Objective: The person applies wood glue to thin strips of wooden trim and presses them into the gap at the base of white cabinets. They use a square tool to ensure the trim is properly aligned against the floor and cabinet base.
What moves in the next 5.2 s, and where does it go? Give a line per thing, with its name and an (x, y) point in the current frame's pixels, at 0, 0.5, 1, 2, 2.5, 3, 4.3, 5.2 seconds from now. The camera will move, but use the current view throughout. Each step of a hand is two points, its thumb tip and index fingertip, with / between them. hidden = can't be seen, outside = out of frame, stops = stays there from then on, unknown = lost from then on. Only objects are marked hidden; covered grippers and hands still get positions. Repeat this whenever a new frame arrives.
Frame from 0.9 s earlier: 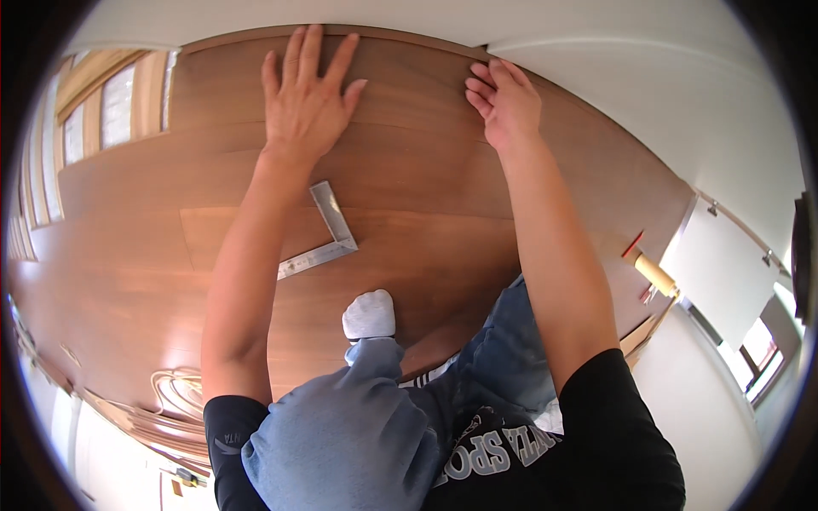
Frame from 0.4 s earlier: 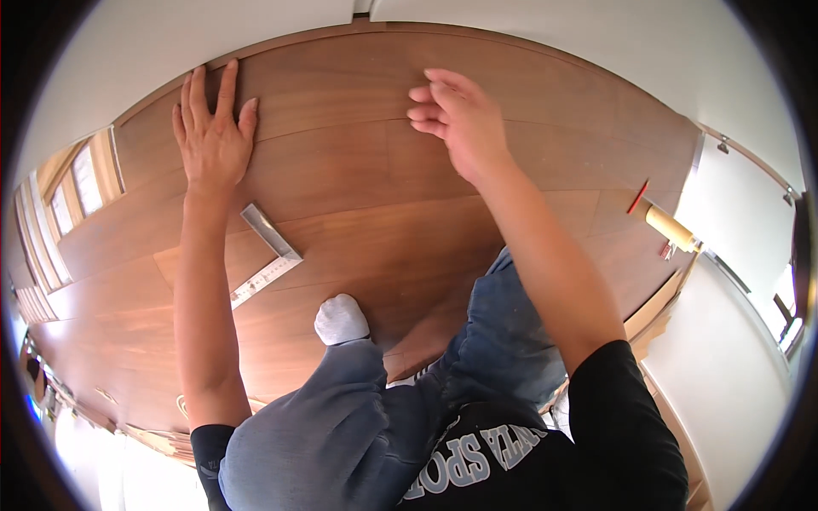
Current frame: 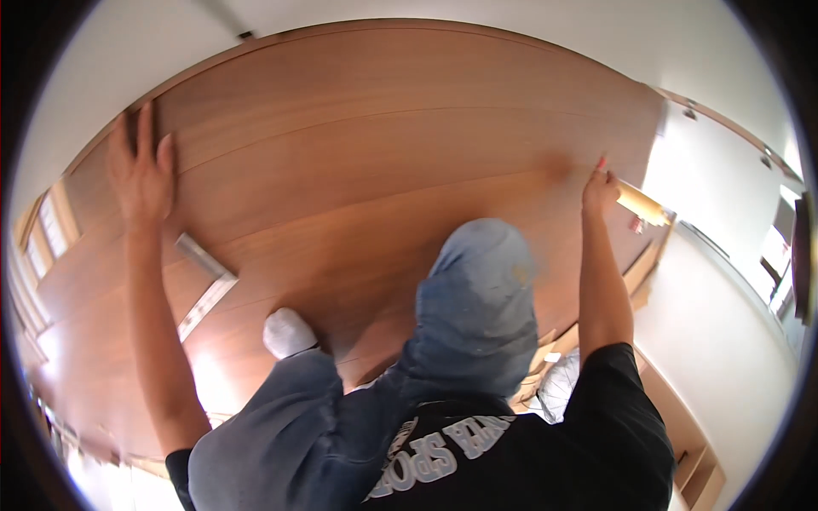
red pencil: (602, 165) (592, 149) (559, 109) (560, 108) (549, 113) stops
thin wooden trim strip: (144, 98) (142, 99) (139, 100) (145, 94) (148, 91) (142, 97) (162, 73) (167, 262)
right hand: (598, 171)/(607, 171) (585, 159)/(598, 155) (548, 121)/(566, 108) (546, 113)/(563, 110) (484, 76)/(497, 62) (300, 32)/(314, 25) (492, 99)/(457, 100) (374, 248)/(367, 237)

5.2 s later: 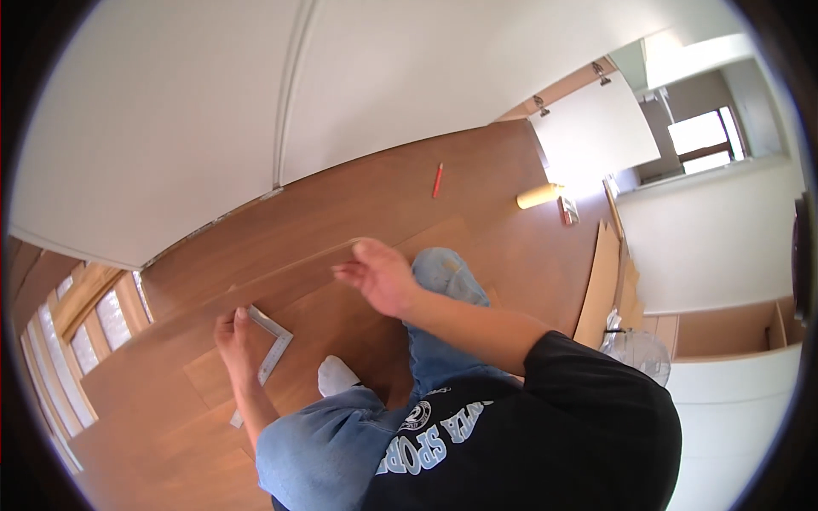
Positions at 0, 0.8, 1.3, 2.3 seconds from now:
thin wooden trim strip: (259, 285) (183, 450) outside hidden
left hand: (239, 305)/(241, 297) (195, 429)/(194, 422) outside unknown
right hand: (362, 246)/(357, 245) (426, 303)/(418, 269) (470, 367)/(456, 345) unknown

